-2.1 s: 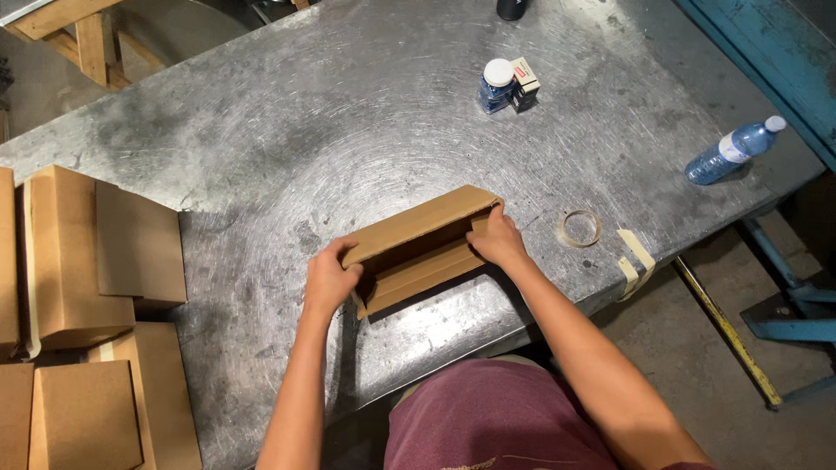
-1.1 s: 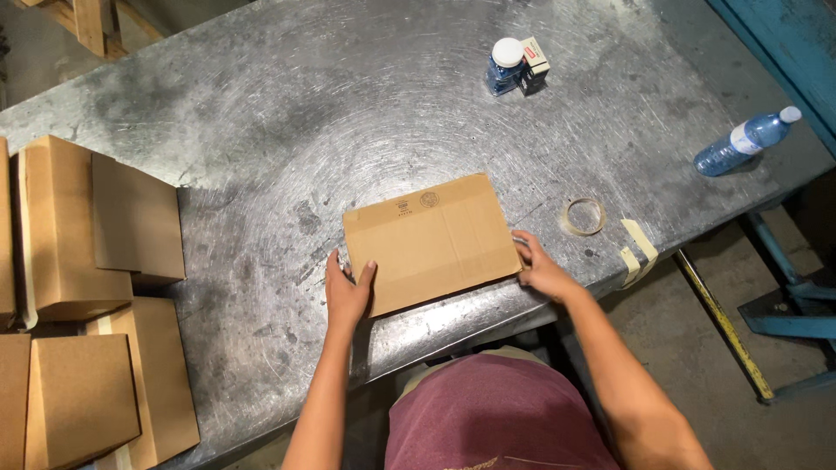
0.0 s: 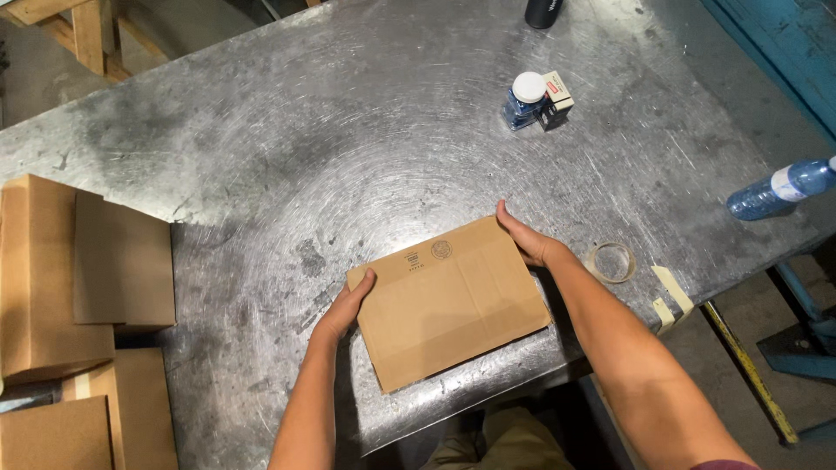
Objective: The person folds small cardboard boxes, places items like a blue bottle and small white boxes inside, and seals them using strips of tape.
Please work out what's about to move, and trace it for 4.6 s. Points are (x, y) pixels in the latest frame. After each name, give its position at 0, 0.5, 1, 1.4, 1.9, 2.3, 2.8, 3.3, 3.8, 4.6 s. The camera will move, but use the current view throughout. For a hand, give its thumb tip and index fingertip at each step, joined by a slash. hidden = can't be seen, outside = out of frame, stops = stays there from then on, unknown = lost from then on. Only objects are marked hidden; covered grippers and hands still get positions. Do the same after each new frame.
wide cardboard box with printed number: (448, 303) (452, 303) (455, 302) (464, 298) (466, 297) (467, 298) (467, 296) (459, 281) (404, 161) (376, 130)
left hand: (389, 260)/(381, 269) (376, 267)/(346, 276) (402, 301)/(359, 288) (434, 304)/(399, 289) (447, 310)/(411, 291) (452, 313)/(412, 291) (454, 335)/(418, 304) (440, 322)/(405, 290) (417, 316)/(349, 282) (409, 306)/(342, 275)
right hand: (499, 199)/(472, 228) (491, 218)/(499, 227) (520, 258)/(540, 234) (499, 304)/(508, 271) (498, 301)/(508, 270) (497, 302)/(507, 271) (507, 297)/(516, 265) (540, 276)/(547, 267) (482, 153)/(489, 146) (445, 109)/(451, 105)

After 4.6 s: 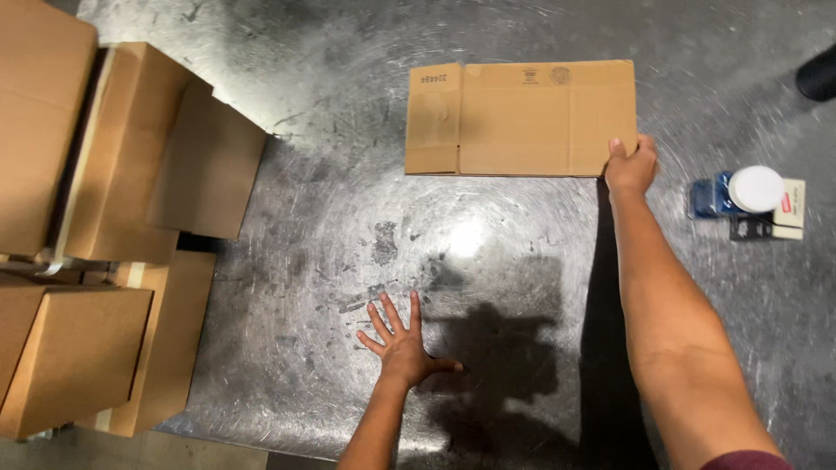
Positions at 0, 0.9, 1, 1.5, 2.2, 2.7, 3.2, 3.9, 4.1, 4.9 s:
wide cardboard box with printed number: (520, 119) (514, 101) stops
narrow cardboard box: (37, 131) (37, 131) (37, 131) (37, 131) (30, 119) outside (192, 111) (533, 293) (540, 324) (516, 353)
masking tape strip: hidden outside outside outside outside outside outside (533, 321) (547, 352) (507, 373)
left hand: (463, 370)/(410, 291) (437, 397)/(404, 304) (430, 401)/(402, 305) (163, 295)/(132, 274) outside outside (107, 312)/outside (437, 378)/(396, 342) (459, 388)/(420, 356) (445, 409)/(419, 344)
right hand: (618, 140)/(628, 139) (490, 95)/(504, 84) (380, 111)/(392, 93) outside/(27, 53) outside outside outside (660, 342)/(665, 329) (657, 393)/(665, 378) (558, 404)/(588, 399)

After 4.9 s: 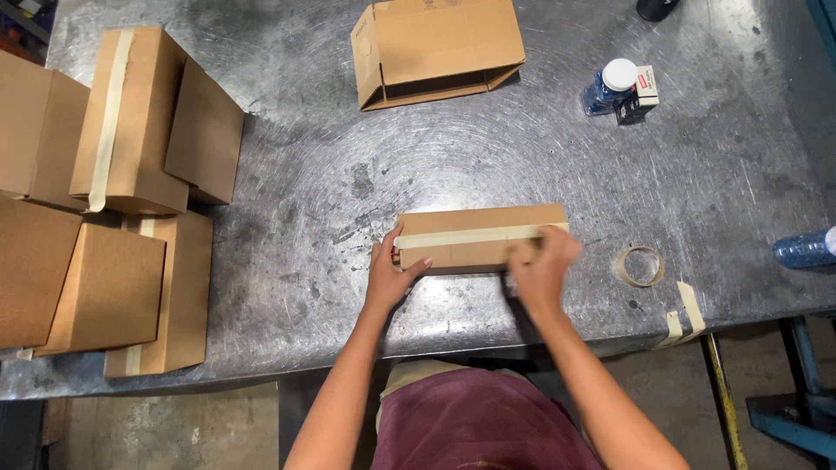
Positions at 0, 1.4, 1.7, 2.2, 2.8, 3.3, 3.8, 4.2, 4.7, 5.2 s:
masking tape strip: (473, 236) (514, 226) (583, 218) (688, 223) outside (690, 364) (696, 350) (701, 338) (708, 322) (708, 322)
left hand: (430, 262)/(400, 225) (433, 269)/(407, 228) (437, 270)/(409, 230) (438, 269)/(410, 233) (435, 273)/(406, 236) (431, 275)/(400, 235) (436, 271)/(403, 235) (435, 269)/(405, 233) (441, 273)/(407, 235) (417, 231)/(401, 226)
right hand: (515, 248)/(534, 233) (546, 217)/(544, 222) (655, 204)/(656, 211) (821, 215)/(813, 221) outside (743, 336)/(747, 336) (712, 318)/(708, 312) (708, 323)/(705, 310) (692, 293)/(697, 285) (548, 233)/(557, 233)

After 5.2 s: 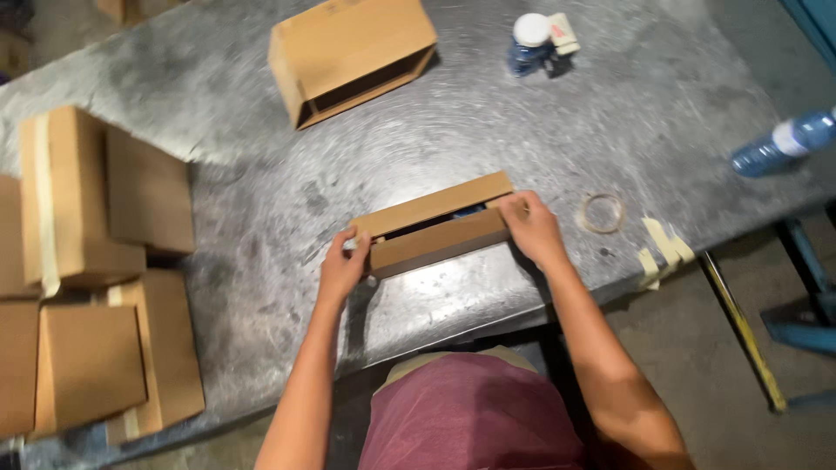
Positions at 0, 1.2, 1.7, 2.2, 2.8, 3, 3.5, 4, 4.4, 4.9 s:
narrow cardboard box: (435, 225) (439, 220) (442, 220) (437, 225) (445, 218) (449, 216) (449, 212) (448, 209) (442, 215) (442, 220)
small blue bottle with white cap: (468, 210) (468, 210) (458, 219) (427, 218) (561, 74) (571, 27) (549, 1) stops
left hand: (369, 233)/(357, 231) (378, 211)/(372, 206) (384, 227)/(372, 209) (382, 227)/(370, 210) (383, 228)/(372, 206) (387, 229)/(374, 204) (384, 226)/(374, 200) (384, 224)/(371, 201) (371, 222)/(370, 201) (384, 229)/(372, 211)
right hand: (496, 202)/(508, 199) (511, 218)/(499, 191) (475, 219)/(453, 197) (458, 231)/(439, 190) (531, 100)/(578, 72) (540, 47)/(594, 21) (527, 26)/outside (517, 48)/(543, 37) (408, 237)/(425, 232) (396, 235)/(419, 227)

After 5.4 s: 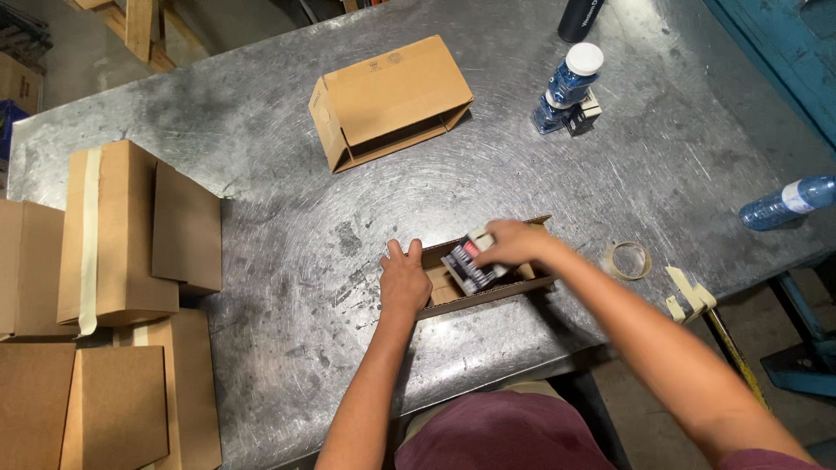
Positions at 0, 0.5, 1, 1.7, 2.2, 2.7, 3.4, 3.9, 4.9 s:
small white and black carton with red logo: (475, 262) (579, 132) (552, 136) (553, 133) stops
left hand: (413, 273)/(415, 255) (419, 272)/(415, 255) (419, 271)/(413, 249) (415, 272)/(412, 249) (415, 271)/(411, 251) (416, 274)/(411, 254) (410, 276)/(414, 261) (404, 277)/(401, 238) (399, 291)/(386, 251)
right hand: (471, 275)/(487, 253) (588, 143)/(590, 117) (570, 138)/(558, 123) (574, 132)/(560, 121) (561, 155)/(556, 156) (526, 244)/(539, 204) (554, 240)/(545, 217) (554, 236)/(551, 220) (552, 241)/(556, 223)

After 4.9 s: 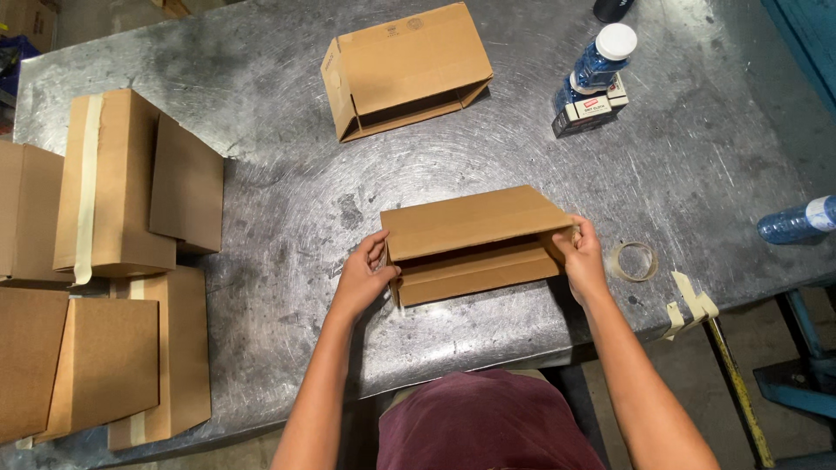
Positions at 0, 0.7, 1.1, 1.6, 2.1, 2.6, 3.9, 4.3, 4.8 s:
narrow cardboard box: (477, 245) (464, 274) (457, 230) (452, 234) stops
masking tape strip: hidden hidden (455, 213) (452, 230) (454, 229) (453, 232) (571, 210) (668, 216) (800, 340)
left hand: (396, 272)/(388, 230) (410, 254)/(395, 265) (380, 241)/(372, 249) (387, 254)/(368, 250) (383, 258)/(361, 248) (372, 258)/(345, 247) (385, 258)/(382, 236) stops
right hand: (560, 235)/(567, 216) (540, 229)/(542, 234) (560, 212)/(543, 218) (537, 226)/(549, 218) (400, 258)/(405, 250) (362, 257)/(376, 250) (651, 203)/(643, 216) (815, 212)/(803, 217) outside

